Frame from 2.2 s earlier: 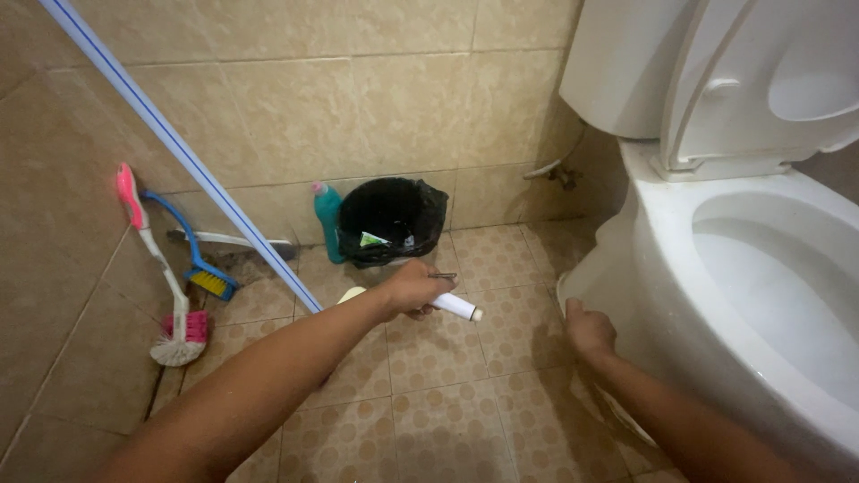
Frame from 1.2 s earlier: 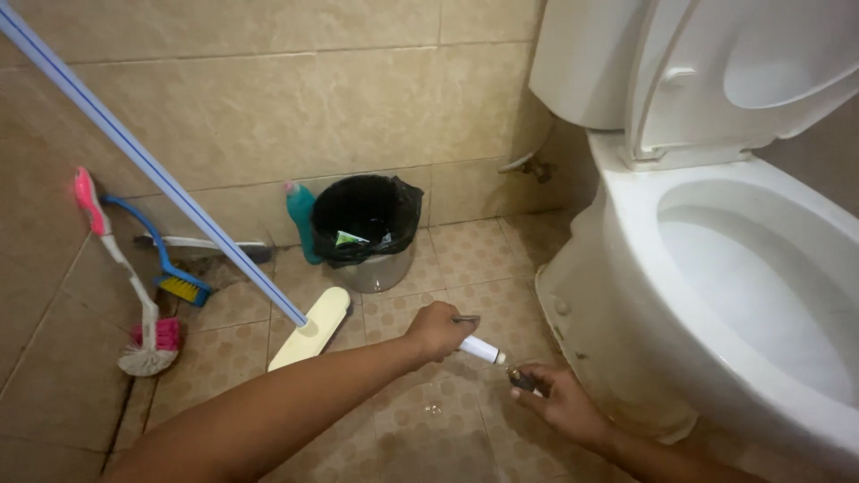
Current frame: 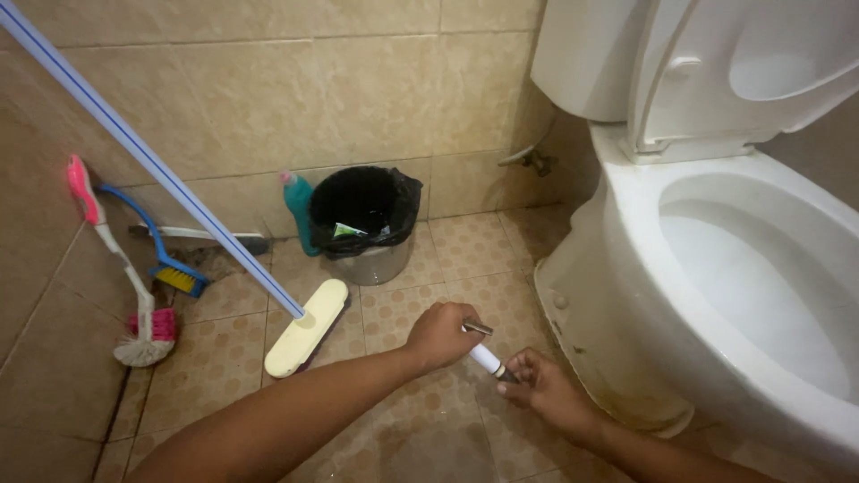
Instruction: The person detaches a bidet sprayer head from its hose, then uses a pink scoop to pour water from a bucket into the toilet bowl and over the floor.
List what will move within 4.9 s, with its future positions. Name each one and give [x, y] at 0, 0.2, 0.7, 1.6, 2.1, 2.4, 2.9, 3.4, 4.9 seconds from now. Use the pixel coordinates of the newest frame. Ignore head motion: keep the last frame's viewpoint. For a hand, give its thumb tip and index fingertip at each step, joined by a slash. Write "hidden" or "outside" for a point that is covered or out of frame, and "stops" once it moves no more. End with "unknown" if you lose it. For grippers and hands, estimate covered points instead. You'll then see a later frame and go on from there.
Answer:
white bidet sprayer head: [481, 353] [481, 353] [467, 334] [466, 335] [467, 339] [469, 339] [466, 336] [466, 340] [463, 344]
white hose with dark connector: [511, 378] [510, 378] [511, 364] [500, 364] [497, 365] [494, 364] [496, 360] [498, 363] [496, 369]
left hand: [481, 336]/[478, 331] [482, 336]/[479, 331] [466, 313]/[461, 310] [464, 315]/[462, 312] [467, 319]/[465, 314] [466, 319]/[465, 311] [460, 319]/[462, 307] [461, 323]/[464, 309] [458, 327]/[459, 320]
right hand: [500, 388]/[506, 376] [503, 388]/[506, 378] [503, 374]/[507, 365] [490, 378]/[488, 362] [492, 376]/[494, 364] [497, 361]/[492, 372] [491, 366]/[492, 372] [485, 373]/[491, 379] [496, 359]/[497, 380]

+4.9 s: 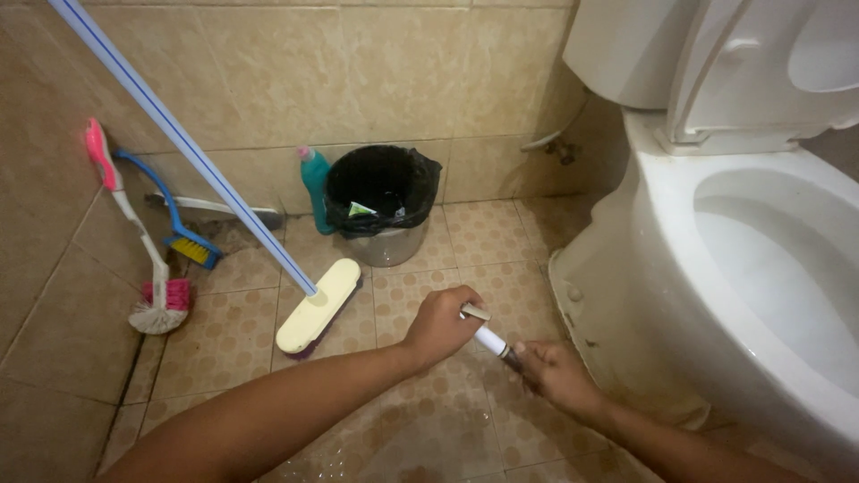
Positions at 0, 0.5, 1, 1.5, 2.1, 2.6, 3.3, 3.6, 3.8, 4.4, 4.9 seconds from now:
white bidet sprayer head: [485, 334] [486, 334] [487, 335] [487, 332] [487, 337] [485, 339] [486, 338] [486, 337] [488, 341] [496, 289] [476, 289]
white hose with dark connector: [514, 361] [513, 363] [518, 363] [522, 356] [514, 365] [513, 363] [511, 363] [513, 365] [513, 366] [585, 394] [580, 394]
left hand: [480, 317]/[482, 309] [482, 316]/[483, 306] [484, 315]/[485, 307] [484, 315]/[486, 307] [487, 319]/[486, 310] [484, 320]/[486, 311] [482, 319]/[484, 311] [485, 318]/[485, 311] [487, 323]/[489, 313] [558, 337]/[562, 325] [529, 315]/[538, 314]
right hand: [515, 351]/[514, 372] [511, 353]/[509, 373] [506, 366]/[512, 363] [507, 361]/[512, 366] [509, 354]/[508, 370] [507, 363]/[512, 364] [509, 352]/[509, 367] [510, 354]/[507, 374] [496, 368]/[494, 353] [505, 315]/[507, 308] [469, 314]/[490, 289]

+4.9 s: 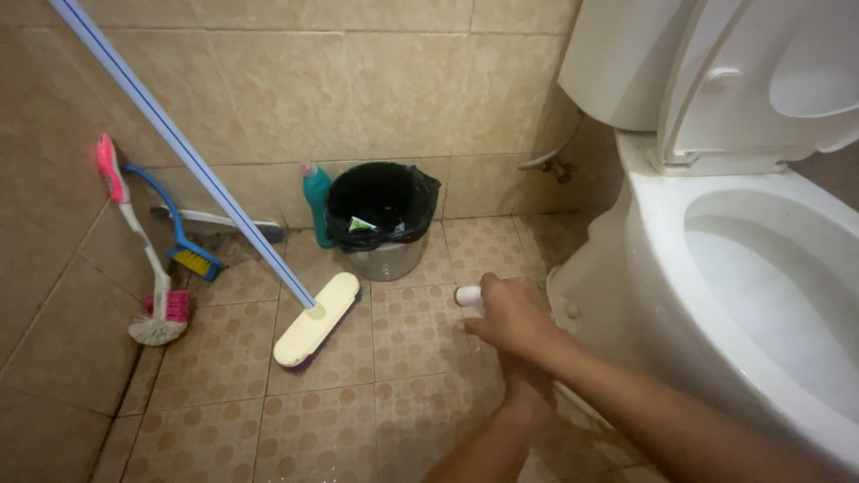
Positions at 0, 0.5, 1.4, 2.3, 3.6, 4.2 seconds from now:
white bidet sprayer head: [474, 298] [505, 315] [501, 332] [506, 337] [500, 321] hidden
white hose with dark connector: [580, 404] [589, 430] [582, 442] [581, 447] [573, 440] [583, 418]
left hand: [527, 323]/[536, 323] [556, 353]/[542, 342] [544, 362]/[532, 364] [543, 362]/[532, 366] [543, 367]/[536, 364] [533, 331]/[534, 329]
right hand: [466, 324]/[488, 298] [486, 311]/[468, 301] [493, 307]/[478, 307] [468, 309]/[489, 290] [492, 283]/[486, 312] [471, 268]/[488, 287]

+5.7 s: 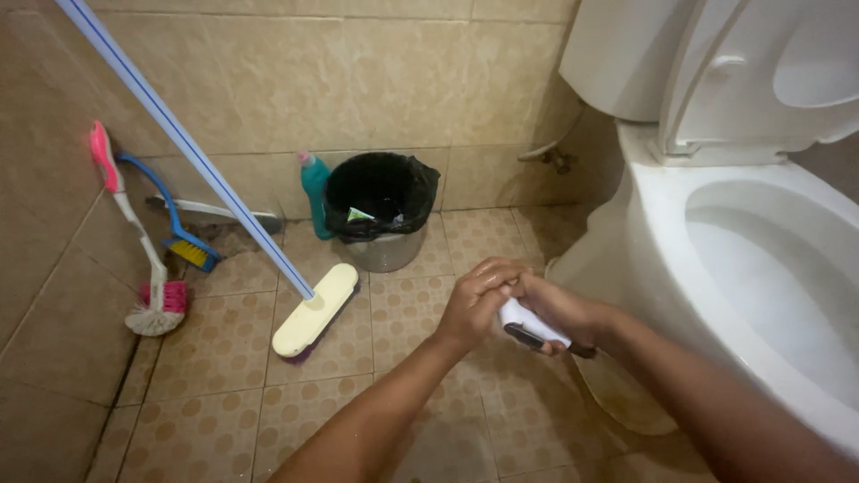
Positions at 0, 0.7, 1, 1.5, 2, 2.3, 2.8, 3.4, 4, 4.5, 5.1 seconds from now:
white bidet sprayer head: [526, 325] [498, 313] [483, 352] [477, 372] [477, 375] [476, 377] [482, 305] [481, 313] [513, 273] [518, 267] [542, 287]
white hose with dark connector: [584, 352] [609, 412] hidden hidden hidden hidden hidden hidden [613, 398] [603, 398] [598, 402]
left hand: [504, 291]/[520, 280] [486, 283]/[496, 296] [452, 266]/[481, 279] [458, 278]/[477, 293] [458, 278]/[463, 294] [460, 279]/[466, 300] [443, 226]/[457, 238] [408, 315]/[397, 310] [407, 303]/[400, 291] [400, 297]/[392, 290] [465, 291]/[458, 285]
right hand: [516, 283]/[514, 324] [494, 337]/[500, 332] [489, 380]/[487, 360] [485, 399]/[489, 379] [486, 402]/[489, 384] [485, 402]/[491, 384] [487, 327]/[497, 316] [486, 328]/[503, 325] [510, 285]/[537, 298] [517, 279]/[538, 299] [544, 284]/[556, 323]

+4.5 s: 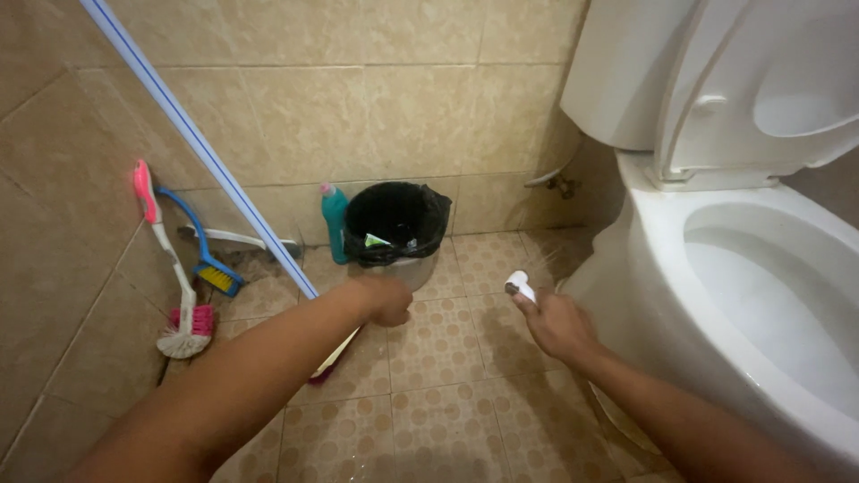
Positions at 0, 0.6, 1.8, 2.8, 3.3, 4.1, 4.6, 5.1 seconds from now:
white bidet sprayer head: [519, 286] [543, 304] [636, 411] outside outside outside outside outside
white hose with dark connector: [608, 413] [604, 417] outside outside outside outside outside outside
left hand: [405, 318]/[397, 311] [469, 310]/[461, 305] [501, 343]/[499, 342] [587, 469]/[578, 449] outside/[567, 471] outside outside outside
right hand: [519, 297]/[540, 316] [545, 301]/[558, 340] [650, 424]/[655, 438] outside outside outside outside outside

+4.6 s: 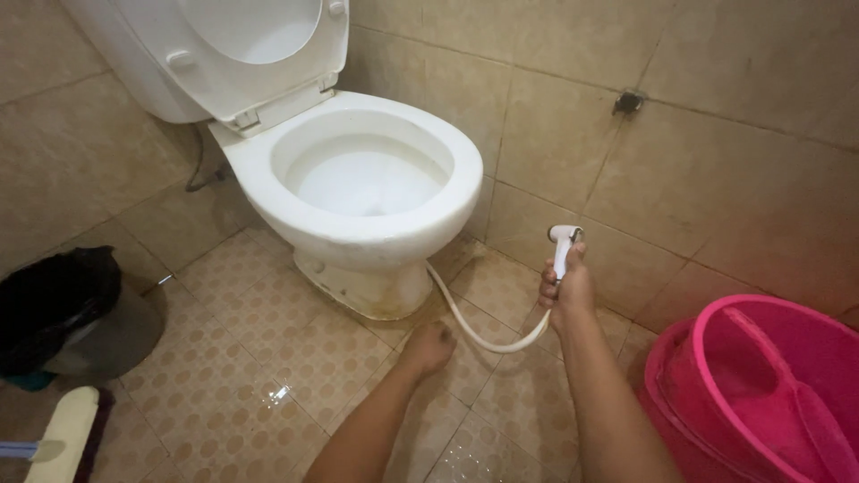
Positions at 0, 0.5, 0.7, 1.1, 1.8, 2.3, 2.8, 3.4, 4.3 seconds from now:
white bidet sprayer head: [562, 247] [551, 247] [552, 245] [543, 242] [521, 242] [506, 244] [510, 251] [504, 246] [531, 254]
white hose with dark connector: [483, 342] [476, 342] [478, 341] [474, 341] [477, 348] [472, 351] [473, 357] [462, 340] [462, 344]
left hand: [452, 339]/[447, 337] [440, 332]/[438, 335] [438, 332]/[435, 337] [439, 321]/[440, 318] [466, 298]/[469, 307] [457, 295]/[458, 305] [448, 291]/[455, 298] [457, 291]/[464, 297] [465, 308]/[471, 316]
right hand: [585, 241]/[552, 262] [569, 237]/[543, 262] [570, 235]/[544, 260] [560, 234]/[535, 259] [537, 234]/[512, 259] [522, 237]/[498, 261] [525, 243]/[501, 268] [512, 242]/[488, 253] [518, 250]/[509, 269]

